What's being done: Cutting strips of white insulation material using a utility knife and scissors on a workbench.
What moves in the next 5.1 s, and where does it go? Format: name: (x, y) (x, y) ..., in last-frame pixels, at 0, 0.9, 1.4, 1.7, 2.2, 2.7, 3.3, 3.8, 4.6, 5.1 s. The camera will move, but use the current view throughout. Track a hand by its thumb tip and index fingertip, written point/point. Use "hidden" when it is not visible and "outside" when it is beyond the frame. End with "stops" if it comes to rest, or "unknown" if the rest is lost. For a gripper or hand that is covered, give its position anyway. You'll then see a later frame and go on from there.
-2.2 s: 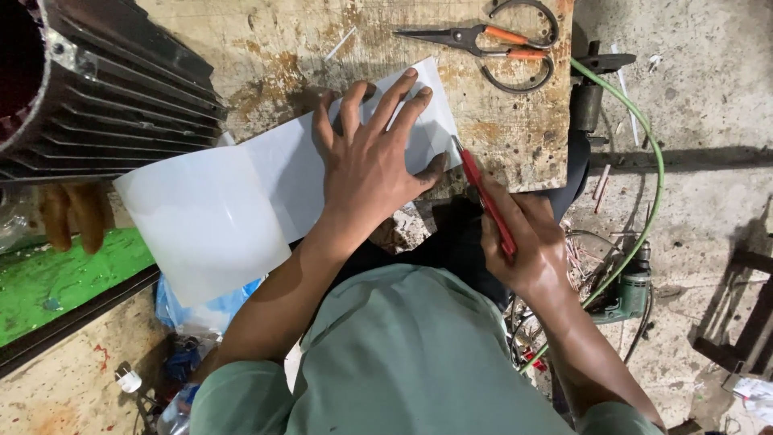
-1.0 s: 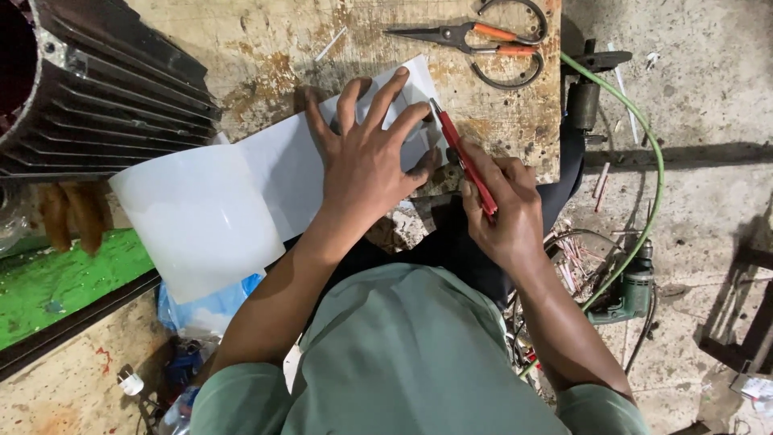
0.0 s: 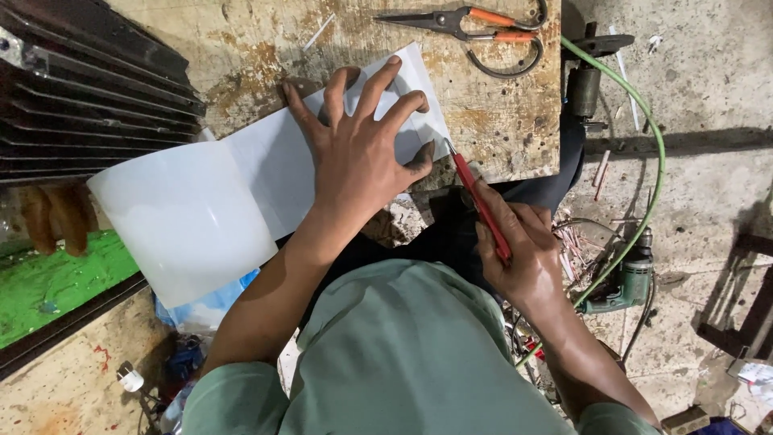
long white insulation sheet: (251, 188) (256, 185) (253, 174) (238, 187) (280, 183) (270, 173) (278, 175) (274, 176) (275, 179) (283, 176)
red utility knife: (478, 201) (466, 30) (482, 22) stops
small white insulation strip: (423, 115) (389, 49) (318, 33) (315, 37) (315, 41) (326, 38) stops
left hand: (429, 154)/(422, 113) (399, 115)/(405, 65) (359, 102)/(339, 48) (361, 107)/(334, 50) (343, 119)/(369, 59) (379, 119)/(381, 66) (414, 211)/(390, 111) (384, 177)/(392, 110) (397, 171)/(401, 106) (406, 171)/(408, 105)
right hand: (483, 222)/(488, 186) (462, 85)/(454, 36) (380, 181)/(415, 94) (359, 152)/(390, 63) (405, 199)/(447, 119) (468, 156)/(483, 167) (454, 191)/(482, 143) (369, 230)/(398, 140) (436, 205)/(488, 142) (461, 190)/(500, 132)

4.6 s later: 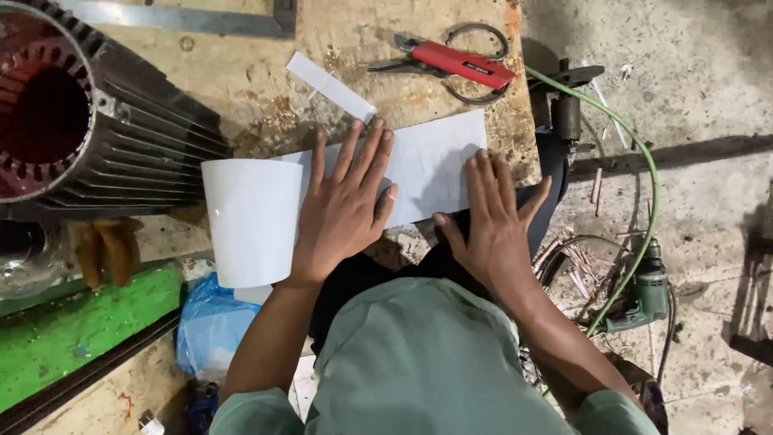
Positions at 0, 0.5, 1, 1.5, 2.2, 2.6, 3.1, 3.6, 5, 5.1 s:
long white insulation sheet: (292, 203) (299, 201) (297, 204) (324, 190) (328, 192) (349, 187) (388, 180) (396, 177) (405, 185) (406, 186)
left hand: (395, 188)/(394, 133) (403, 188)/(400, 133) (402, 188)/(399, 133) (361, 207)/(340, 154) (401, 208)/(380, 147) (371, 214)/(337, 161) (403, 206)/(369, 149) (404, 202)/(379, 150) (334, 208)/(308, 174) (327, 211)/(309, 174)
right hand: (434, 217)/(472, 158) (455, 203)/(481, 148) (446, 205)/(468, 154) (428, 211)/(442, 166) (440, 201)/(436, 166) (442, 215)/(447, 176) (457, 179)/(474, 164) (431, 182)/(446, 166) (390, 194)/(400, 182) (389, 194)/(400, 180)

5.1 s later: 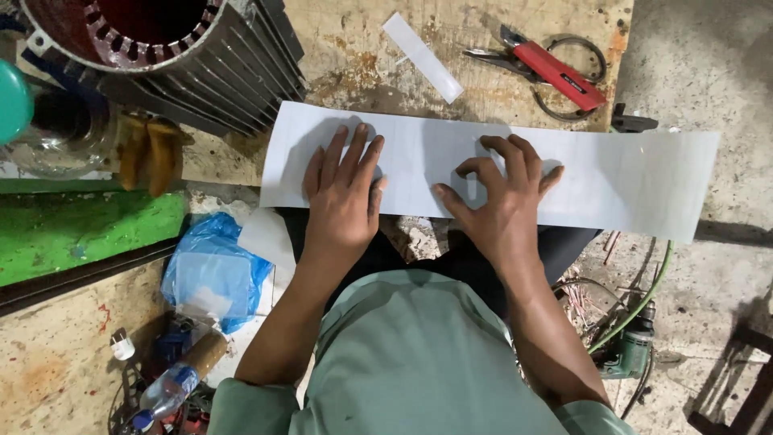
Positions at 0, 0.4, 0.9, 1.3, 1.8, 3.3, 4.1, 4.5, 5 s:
long white insulation sheet: (471, 179) (478, 168) (519, 169) (525, 173) (527, 174) (480, 173) (471, 188) (476, 204) (363, 180)
left hand: (384, 181)/(381, 139) (368, 180)/(385, 133) (359, 168)/(368, 110) (358, 170)/(357, 113) (336, 165)/(332, 113) (283, 159)/(300, 197) (215, 170)/(237, 204) (230, 211)/(208, 180) (475, 286)/(480, 243)
right hand: (448, 182)/(464, 171) (460, 186)/(441, 174) (428, 188)/(407, 181) (396, 180)/(424, 174) (396, 180)/(426, 173) (563, 163)/(616, 121) (736, 160)/(694, 192) (741, 168)/(701, 198) (559, 151)/(550, 123)

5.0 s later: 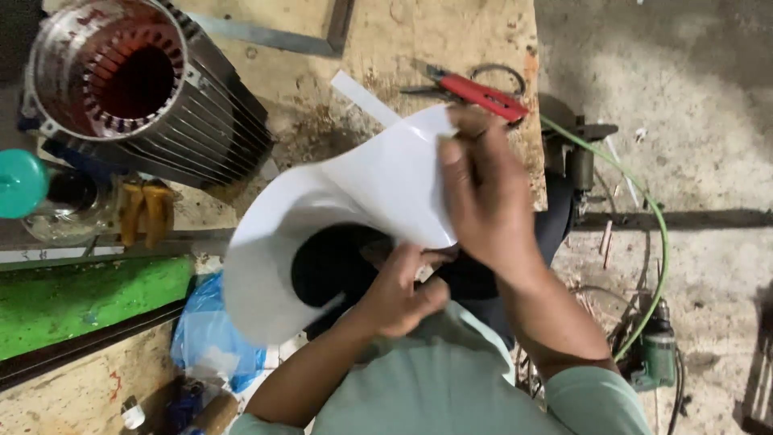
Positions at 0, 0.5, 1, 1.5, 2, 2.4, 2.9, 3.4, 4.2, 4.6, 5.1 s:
long white insulation sheet: (314, 199) (245, 220) (232, 210) (258, 194) (345, 221) (262, 217) (247, 219) (245, 216) (265, 202) (248, 204) (219, 210)
red utility knife: (478, 94) (473, 92) (423, 105) (354, 123) stops
orange-handled scissors: (461, 94) (461, 94) (461, 94) (461, 94) (461, 94) (461, 94) (461, 94) (461, 94) (467, 91) (471, 92) (532, 111)
left hand: (435, 284)/(441, 248) (363, 218)/(371, 218) (374, 203)/(359, 183) (391, 187)/(417, 215) (380, 179)/(363, 145) (377, 163)/(374, 142) (386, 180)/(374, 176) (395, 170)/(367, 182) (409, 183)/(397, 155) (403, 165)/(392, 166) (134, 178)/(151, 152)
right hand: (448, 146)/(443, 127) (472, 102)/(480, 69) (375, 120)/(369, 113) (415, 163)/(419, 177) (459, 191)/(453, 191) (427, 197)/(432, 197) (420, 205)/(425, 203) (428, 206)/(434, 185) (473, 104)/(462, 89) (491, 112)/(497, 84) (516, 140)/(522, 122)

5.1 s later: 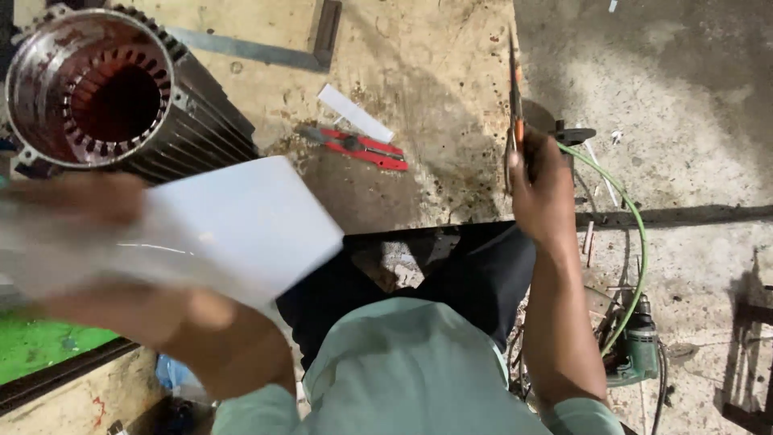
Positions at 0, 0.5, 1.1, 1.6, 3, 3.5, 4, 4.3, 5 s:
long white insulation sheet: (205, 230) (350, 272) (400, 252) (412, 215) (333, 221) (333, 199) (326, 186) (335, 185) (338, 188)
orange-handled scissors: (516, 121) (545, 166) (583, 176) (546, 181) (439, 161) (488, 167) (456, 154) (475, 152) (496, 196)
left hand: (115, 201)/(132, 172) (445, 201)/(417, 207) (401, 220)/(393, 200) (366, 222)/(387, 190) (401, 123)/(385, 113) (399, 111)/(389, 106) (398, 79)/(380, 78) (416, 86)/(398, 80) (432, 94)/(411, 95)
right hand: (502, 151)/(507, 133) (480, 226)/(509, 211) (480, 237)/(510, 203) (461, 210)/(493, 178) (427, 180)/(442, 160) (448, 176)/(460, 167) (421, 173)/(442, 174) (443, 168)/(462, 176) (468, 207)/(476, 207)

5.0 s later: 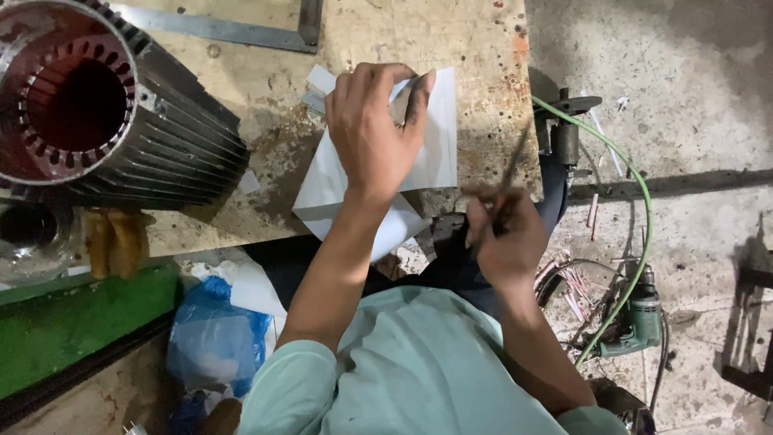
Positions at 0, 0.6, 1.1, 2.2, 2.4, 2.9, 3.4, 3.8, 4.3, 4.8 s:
long white insulation sheet: (332, 187) (375, 135) (372, 141) (364, 138) stops
orange-handled scissors: (504, 187) (507, 127) (511, 145) (442, 207) stops
left hand: (431, 79)/(408, 80) (478, 218)/(467, 199) (434, 182)/(433, 148) (424, 153)/(395, 126) (412, 157)/(406, 129) (422, 167)/(419, 142) (421, 159)/(414, 138) (422, 155)/(415, 135) (408, 161)/(412, 134) (406, 161)/(419, 138)
right hand: (472, 199)/(481, 199) (463, 130)/(490, 130) (456, 154)/(481, 155) (439, 222)/(419, 228) stops

